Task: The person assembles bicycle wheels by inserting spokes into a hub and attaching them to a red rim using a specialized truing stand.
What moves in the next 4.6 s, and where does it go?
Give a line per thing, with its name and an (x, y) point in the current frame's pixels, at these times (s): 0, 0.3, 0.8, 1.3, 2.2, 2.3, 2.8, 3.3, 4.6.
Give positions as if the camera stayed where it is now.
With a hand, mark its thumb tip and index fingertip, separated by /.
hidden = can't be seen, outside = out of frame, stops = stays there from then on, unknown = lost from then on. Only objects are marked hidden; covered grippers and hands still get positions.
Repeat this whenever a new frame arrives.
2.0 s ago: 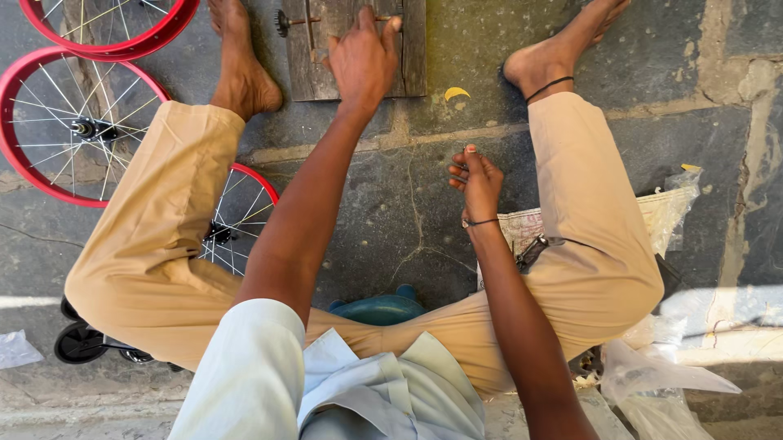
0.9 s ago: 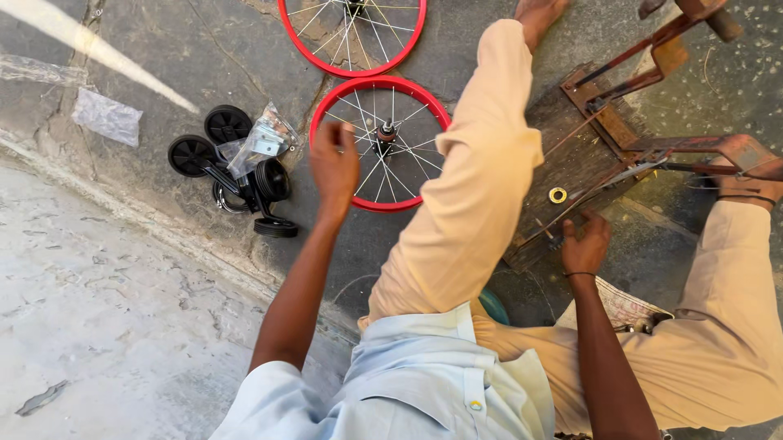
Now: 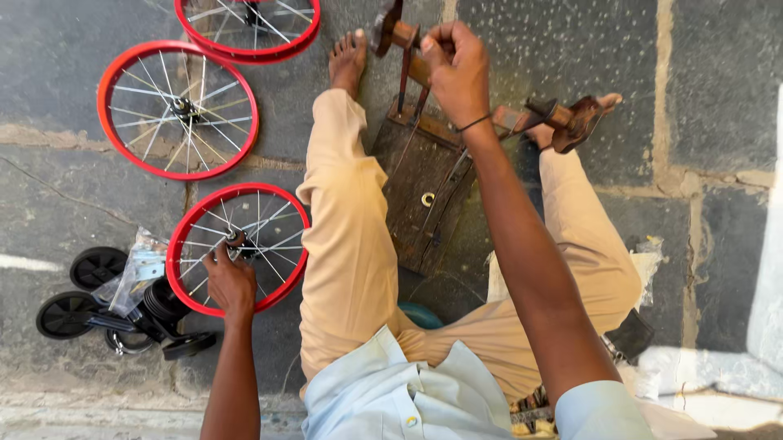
rusty truing stand with wooden base: (431, 137) (422, 139) (427, 139) (426, 140) (429, 132) (429, 132) (456, 138) (465, 145) (465, 146)
red spoked bicycle wheel: (240, 248) (235, 255) (234, 255) (201, 281) (116, 109) (278, 28) (449, 85) (452, 109) (442, 97)
left hand: (237, 261)/(223, 241) (241, 261)/(224, 245) (227, 269)/(211, 245) (192, 293)/(183, 286) (217, 25)/(215, 5) outside (427, 92)/(438, 92) (421, 105)/(441, 113) (409, 95)/(426, 107)
right hand: (427, 33)/(432, 32) (431, 30)/(420, 43) (442, 34)/(427, 63) (439, 34)/(428, 63) (575, 51)/(584, 57) (599, 76)/(608, 82) (608, 125)/(564, 119) (588, 149)/(587, 121) (607, 131)/(565, 135)

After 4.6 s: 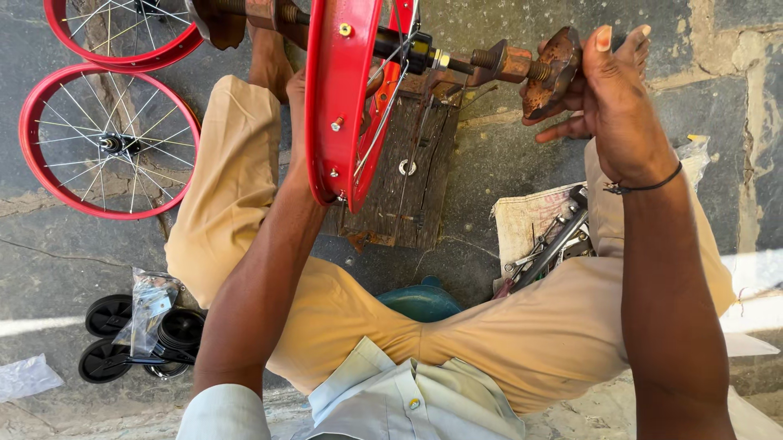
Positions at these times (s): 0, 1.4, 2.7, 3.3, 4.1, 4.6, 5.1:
rusty truing stand with wooden base: (414, 108) (420, 103) (405, 108) (411, 106) (403, 91) (420, 102) (436, 108)
red spoked bicycle wheel: (373, 46) (373, 36) (368, 39) (365, 38) (370, 21) stops
left hand: (330, 58)/(354, 69) (348, 62)/(351, 60) (346, 59)/(357, 59) (347, 62)/(355, 62) outside unknown
right hand: (605, 38)/(553, 49) (562, 101)/(560, 26) (583, 82)/(590, 10) (573, 89)/(583, 16) (645, 17)/(599, 14) (613, 13)/(578, 16) (515, 35)/(520, 55)

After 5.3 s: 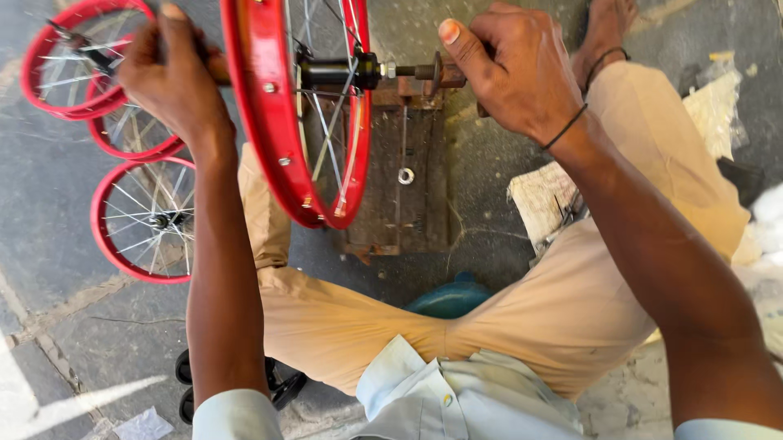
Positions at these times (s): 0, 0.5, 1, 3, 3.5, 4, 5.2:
rusty truing stand with wooden base: (401, 115) (395, 104) (409, 116) (384, 129) (375, 131) (370, 119) (392, 123)
left hand: (174, 8)/(199, 36) outside outside (207, 22)/(208, 27) unknown
right hand: (443, 34)/(484, 63) (436, 40)/(464, 71) (456, 17)/(444, 64) (444, 92)/(457, 64) (432, 103)/(451, 67) (431, 84)/(445, 52) (440, 91)/(451, 62)

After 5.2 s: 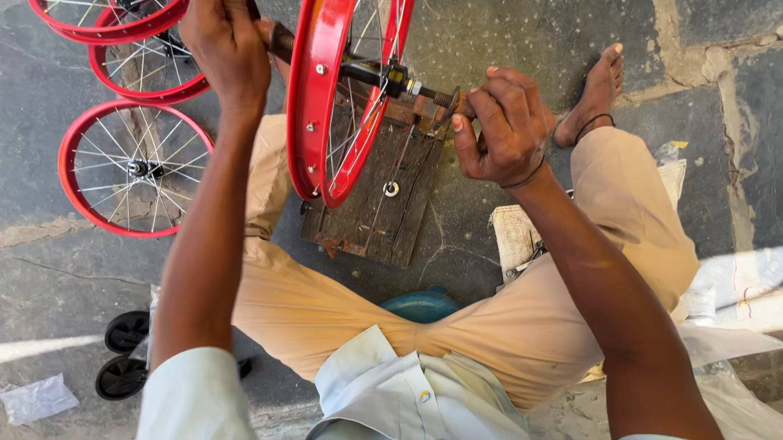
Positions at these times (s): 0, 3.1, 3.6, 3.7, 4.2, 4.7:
rusty truing stand with wooden base: (404, 134) (397, 121) (391, 129) (395, 125) (408, 137) (405, 153)
small round metal spoke wrench: (390, 188) (390, 188) (390, 188) (390, 188) (390, 188) (401, 203)
right hand: (458, 112)/(473, 90) (490, 87)/(506, 91) (464, 104)/(487, 76) (471, 101)/(491, 78) (474, 151)/(523, 116) (421, 223)/(415, 202)

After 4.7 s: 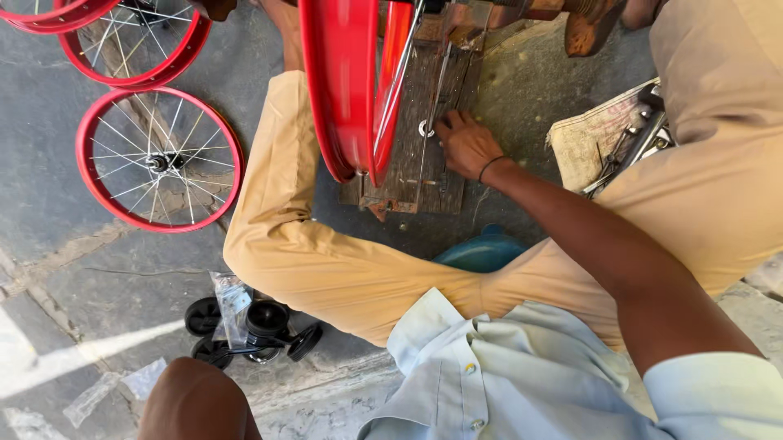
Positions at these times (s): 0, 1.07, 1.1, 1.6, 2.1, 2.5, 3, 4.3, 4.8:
red spoked bicycle wheel: (365, 31) (365, 31) (365, 31) (365, 31) outside outside outside outside outside
small round metal spoke wrench: (427, 127) (486, 150) (489, 149) (477, 179) (464, 212) (436, 168) (434, 40) (345, 121) (339, 122)
left hand: (255, 197)/(227, 191) (288, 284)/(215, 266) (293, 281)/(221, 262) (345, 205)/(243, 171) (378, 144)/(350, 137) (343, 161)/(276, 124) (375, 164)/(319, 122) (317, 146)/(309, 134) (309, 159)/(301, 119)
right hand: (453, 146)/(443, 123) (497, 155)/(499, 130) (500, 153)/(502, 126) (449, 211)/(450, 203) (479, 237)/(478, 219) (445, 189)/(439, 178) (454, 90)/(465, 66) (358, 140)/(340, 103) (357, 143)/(327, 76)

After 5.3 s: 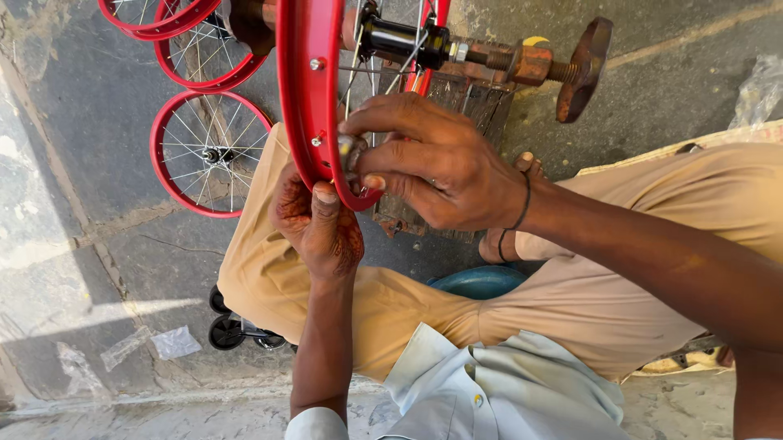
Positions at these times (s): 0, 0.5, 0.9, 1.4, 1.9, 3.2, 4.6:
rusty truing stand with wooden base: (459, 98) (438, 100) (451, 114) (483, 106) stops
red spoked bicycle wheel: (373, 39) (379, 45) (368, 70) (394, 53) (394, 33) (401, 41) (402, 34)
small round metal spoke wrench: (347, 149) (352, 135) (352, 135) (362, 145) (344, 150) (362, 150) (371, 113)
left hand: (317, 188)/(316, 161) (326, 178)/(336, 139) (312, 160)/(323, 115) (332, 171)/(344, 137) (309, 186)/(302, 152) (329, 184)/(318, 144) (317, 188)/(296, 141)
right hand: (372, 185)/(360, 162) (479, 59)/(480, 34) (545, 33)/(560, 68) (377, 157)/(354, 123) (363, 163)/(362, 133) (371, 157)/(381, 142) (383, 147)/(385, 108)

